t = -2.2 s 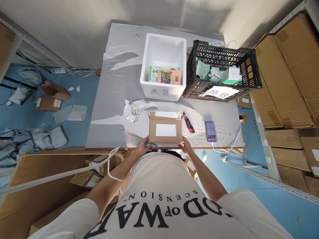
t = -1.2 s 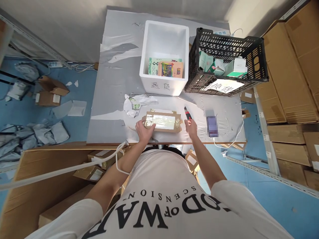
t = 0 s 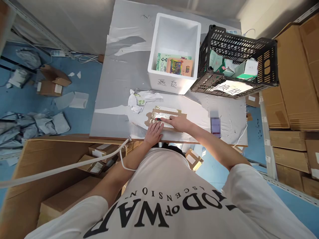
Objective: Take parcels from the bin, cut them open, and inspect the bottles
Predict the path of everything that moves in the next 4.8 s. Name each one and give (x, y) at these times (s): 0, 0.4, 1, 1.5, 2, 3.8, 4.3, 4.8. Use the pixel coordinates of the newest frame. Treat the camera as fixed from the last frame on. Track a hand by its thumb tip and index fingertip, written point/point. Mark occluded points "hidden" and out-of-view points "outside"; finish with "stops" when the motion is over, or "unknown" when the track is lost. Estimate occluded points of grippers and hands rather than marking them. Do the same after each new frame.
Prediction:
small taped cardboard parcel: (165, 119) (167, 120) (168, 120) (168, 120) (167, 123) (172, 127) (223, 181) (204, 182)
red and black utility knife: (163, 120) (189, 124) (210, 117) (196, 123) stops
crumpled white packing paper: (140, 100) (140, 100) (140, 100) (140, 100) (142, 97) (148, 120) (203, 146) hidden
left hand: (163, 134)/(163, 125) (162, 134)/(163, 124) (163, 136)/(163, 124) (162, 135)/(163, 126) (154, 97)/(133, 96) (157, 122)/(158, 123) (197, 147)/(197, 147) unknown
right hand: (172, 124)/(161, 120) (194, 129)/(183, 123) (212, 126)/(212, 118) (192, 124)/(197, 119) (177, 123)/(187, 116) (187, 131)/(187, 123) (248, 206)/(233, 189) (229, 187)/(221, 181)

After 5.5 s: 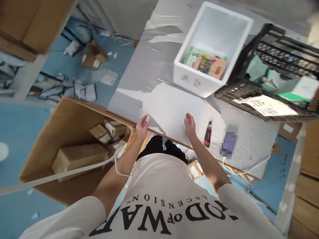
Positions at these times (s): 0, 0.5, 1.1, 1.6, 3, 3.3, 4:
long cardboard parcel with white labels and handwriting: hidden (114, 155) (114, 155) (120, 152) (72, 155) (61, 160) (110, 142)
left hand: (149, 122)/(147, 116) (99, 143)/(101, 138) (93, 168)/(96, 168) (110, 164)/(114, 166) (49, 192)/(59, 174) (39, 193)/(52, 169) (79, 159)/(94, 138)
right hand: (185, 119)/(187, 113) (124, 124)/(128, 115) (104, 140)/(111, 132) unknown

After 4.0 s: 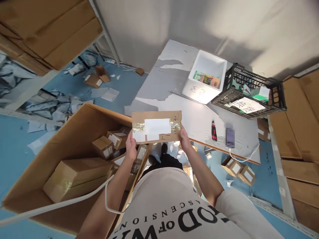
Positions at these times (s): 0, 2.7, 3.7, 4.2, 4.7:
long cardboard parcel with white labels and handwriting: (157, 127) (195, 117) (193, 117) (197, 116) (195, 115)
left hand: (133, 140)/(136, 128) (182, 111)/(179, 116) (180, 123)/(176, 122) (183, 111)/(178, 117) (178, 113)/(177, 114)

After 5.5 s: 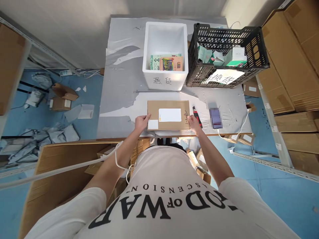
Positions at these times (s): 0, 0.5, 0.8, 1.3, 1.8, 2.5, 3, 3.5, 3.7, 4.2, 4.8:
red and black utility knife: (197, 117) (197, 117) (197, 117) (197, 117) (195, 114) (182, 100) (159, 109) (168, 110) (182, 110) (198, 116) (199, 129)
left hand: (150, 115)/(148, 122) (147, 118)/(148, 119) (153, 131)/(152, 127) (149, 116)/(148, 123) (150, 112)/(148, 120) (162, 125)/(162, 118) (161, 125)/(162, 118) (161, 125)/(162, 119) (161, 124)/(162, 119) (161, 125)/(162, 119) (167, 127)/(164, 116)
right hand: (187, 116)/(188, 120) (189, 120)/(187, 120) (182, 130)/(183, 124) (186, 115)/(189, 119) (191, 113)/(193, 115) (178, 109)/(175, 98) (168, 112)/(156, 109) (177, 113)/(166, 110) (191, 114)/(180, 110) (210, 124)/(195, 115) (199, 135)/(201, 128)

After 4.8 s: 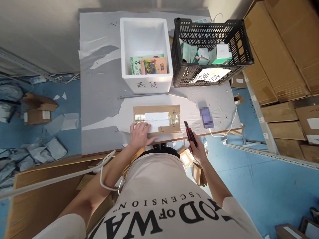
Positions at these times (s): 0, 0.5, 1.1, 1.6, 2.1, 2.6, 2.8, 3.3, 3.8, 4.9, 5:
red and black utility knife: (190, 135) (187, 128) (190, 125) (189, 124) (191, 129) (200, 128) (188, 133) (182, 108) (170, 100) (179, 134) (181, 132)
left hand: (157, 137)/(152, 124) (161, 136)/(154, 114) unknown
right hand: (191, 141)/(193, 132) (188, 135)/(189, 126) (190, 131)/(193, 123) (190, 131)/(190, 121) (195, 137)/(190, 127) (199, 136)/(200, 128) (188, 135)/(188, 133) (181, 108)/(181, 109) (170, 100)/(171, 100) (180, 134)/(179, 131) (182, 131)/(180, 130)

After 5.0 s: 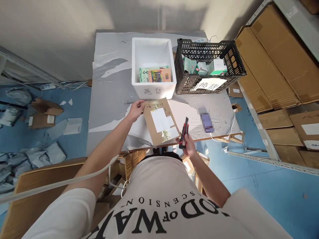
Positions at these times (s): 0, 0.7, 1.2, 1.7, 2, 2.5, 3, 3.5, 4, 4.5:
red and black utility knife: (184, 133) (175, 104) (187, 125) (185, 127) (186, 127) (187, 127) (188, 134) (187, 126) (184, 124) (185, 135)
left hand: (146, 105)/(145, 103) (136, 130)/(134, 130) (151, 127)/(144, 116) unknown
right hand: (185, 133)/(183, 132) (175, 103)/(176, 106) (187, 128)/(188, 121) (186, 132)/(186, 123) (186, 132)/(185, 122) (189, 133)/(185, 123) (192, 141)/(188, 132) (188, 132)/(189, 126) (183, 123)/(187, 115) (161, 117)/(156, 110)

